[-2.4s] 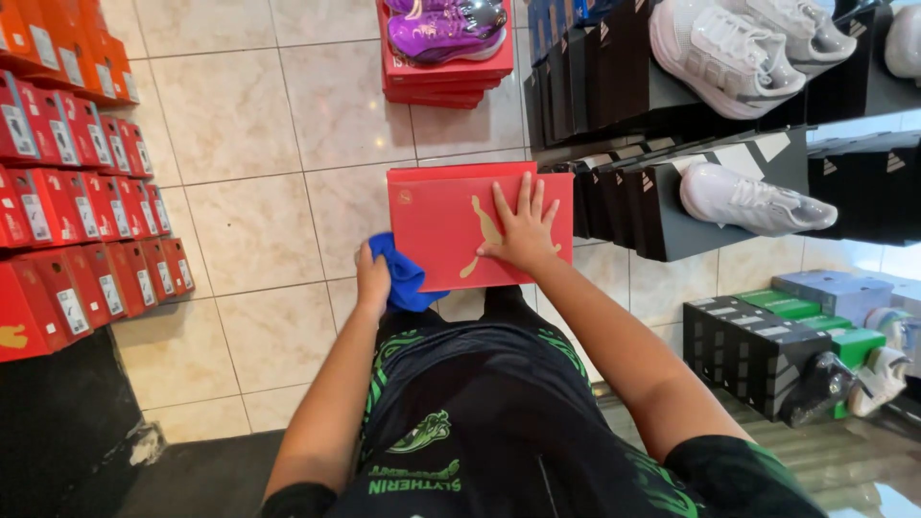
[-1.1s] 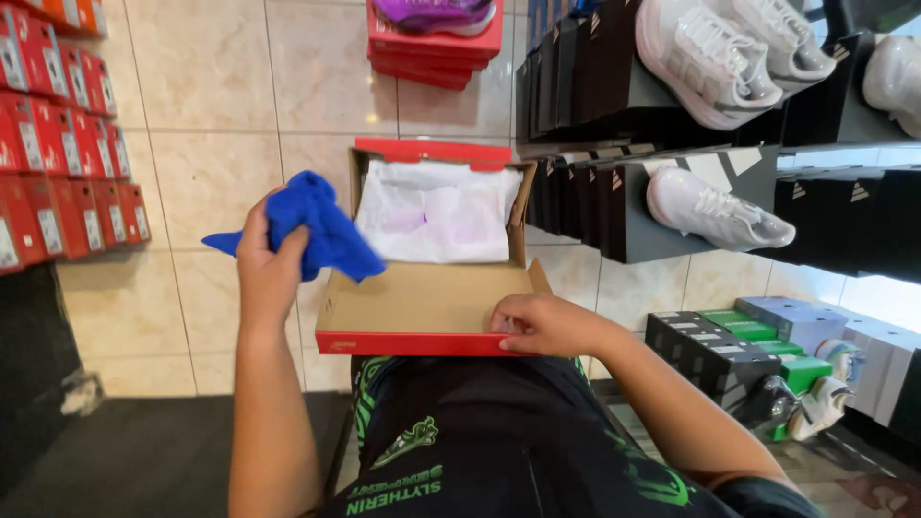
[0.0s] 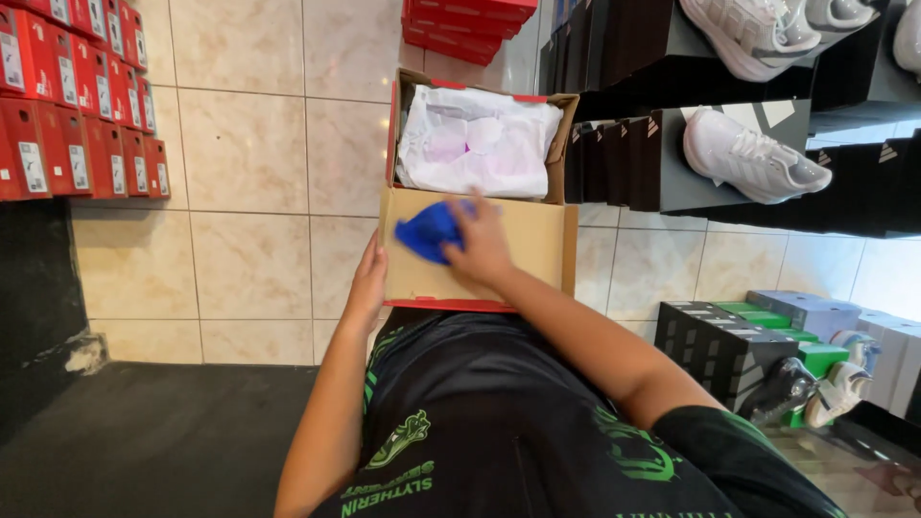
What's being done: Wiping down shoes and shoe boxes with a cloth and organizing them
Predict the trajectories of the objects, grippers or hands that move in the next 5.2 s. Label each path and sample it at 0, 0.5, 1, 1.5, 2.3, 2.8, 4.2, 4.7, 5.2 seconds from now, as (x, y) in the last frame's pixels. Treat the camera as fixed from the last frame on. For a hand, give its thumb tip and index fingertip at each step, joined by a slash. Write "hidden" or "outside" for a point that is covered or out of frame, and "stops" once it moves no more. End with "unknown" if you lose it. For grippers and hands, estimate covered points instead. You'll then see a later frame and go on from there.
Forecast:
blue cloth: (430, 232) (422, 203) (502, 220) (558, 223) (579, 184) (482, 206) (48, 165) (13, 133) outside
red Puma shoe box: (479, 199) (472, 193) (479, 192) (493, 185) (505, 125) (316, 186) outside outside outside
left hand: (384, 242)/(382, 225) (378, 249)/(379, 230) (378, 248)/(380, 228) (366, 228)/(377, 212) (442, 109)/(418, 127) (254, 177)/(256, 180) outside outside outside
right hand: (445, 247)/(446, 199) (441, 231)/(433, 192) (515, 233)/(513, 200) (595, 231)/(593, 194) (553, 156)/(553, 161) (456, 172)/(485, 197) (19, 159)/(17, 136) outside outside

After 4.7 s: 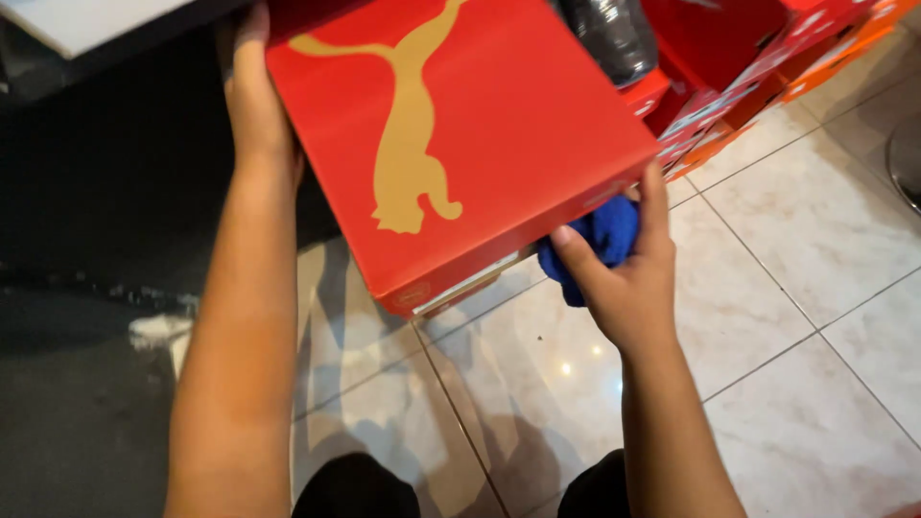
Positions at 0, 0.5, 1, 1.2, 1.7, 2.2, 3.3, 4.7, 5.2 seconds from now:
blue cloth: (590, 245) (601, 200) (532, 215) (522, 209) (523, 191) (750, 435) hidden outside outside
red Puma shoe box: (453, 144) (511, 88) (434, 73) (428, 71) (433, 59) (492, 21) hidden hidden hidden
left hand: (259, 59)/(268, 43) (465, 237)/(357, 116) (396, 190)/(296, 88) (400, 192)/(299, 93) (418, 193)/(323, 137) (613, 384)/(556, 331) outside outside outside
right hand: (559, 226)/(635, 145) (576, 166)/(684, 90) (497, 175)/(607, 74) (490, 171)/(598, 76) (500, 166)/(581, 91) (749, 465)/(783, 413) unknown

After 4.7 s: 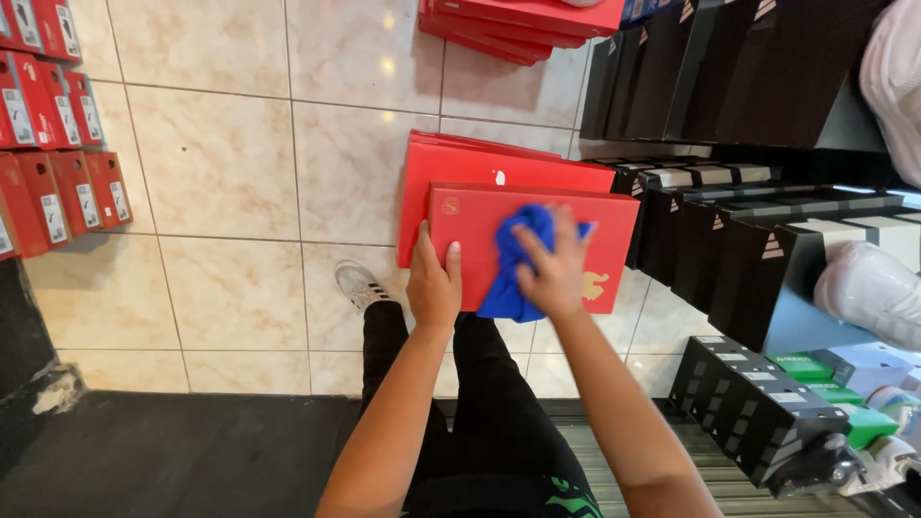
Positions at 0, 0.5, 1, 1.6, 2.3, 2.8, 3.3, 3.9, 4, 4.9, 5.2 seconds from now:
blue cloth: (524, 262) (453, 235) (490, 260) (581, 250) (499, 269) (497, 312) (497, 280) (401, 249) (395, 260) (450, 405) (529, 386)
red Puma shoe box: (530, 249) (525, 246) (532, 254) (519, 249) (524, 243) (535, 255) (528, 255) (518, 249) (515, 254) (517, 306) (509, 303)
left hand: (454, 244)/(423, 222) (443, 249)/(420, 225) (452, 246)/(425, 220) (448, 242)/(420, 219) (454, 242)/(424, 217) (457, 332)/(439, 258) (488, 306)/(504, 274) (394, 250)/(395, 251) (393, 258)/(395, 261) (464, 389)/(451, 363) (593, 410)/(591, 374)
right hand: (524, 258)/(517, 229) (427, 230)/(436, 202) (467, 175)/(488, 178) (638, 196)/(630, 192) (582, 304)/(583, 293) (529, 299)/(522, 280) (550, 280)/(585, 237) (554, 269)/(595, 233) (580, 261)/(628, 231) (625, 400)/(632, 360) (619, 383)/(617, 357)

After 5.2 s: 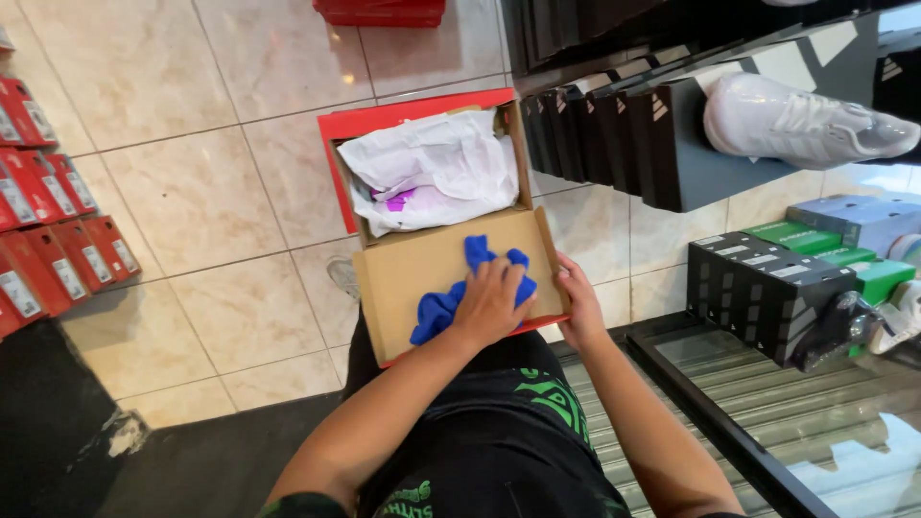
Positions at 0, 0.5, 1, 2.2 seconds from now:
blue cloth: (468, 292) (431, 286) (450, 246) (312, 311)
left hand: (530, 298)/(519, 267) (461, 329)/(483, 290) (494, 253)/(515, 242) (293, 285)/(308, 280)
right hand: (561, 274)/(557, 253) (565, 273)/(559, 255) (566, 276)/(560, 257) (601, 264)/(573, 239)

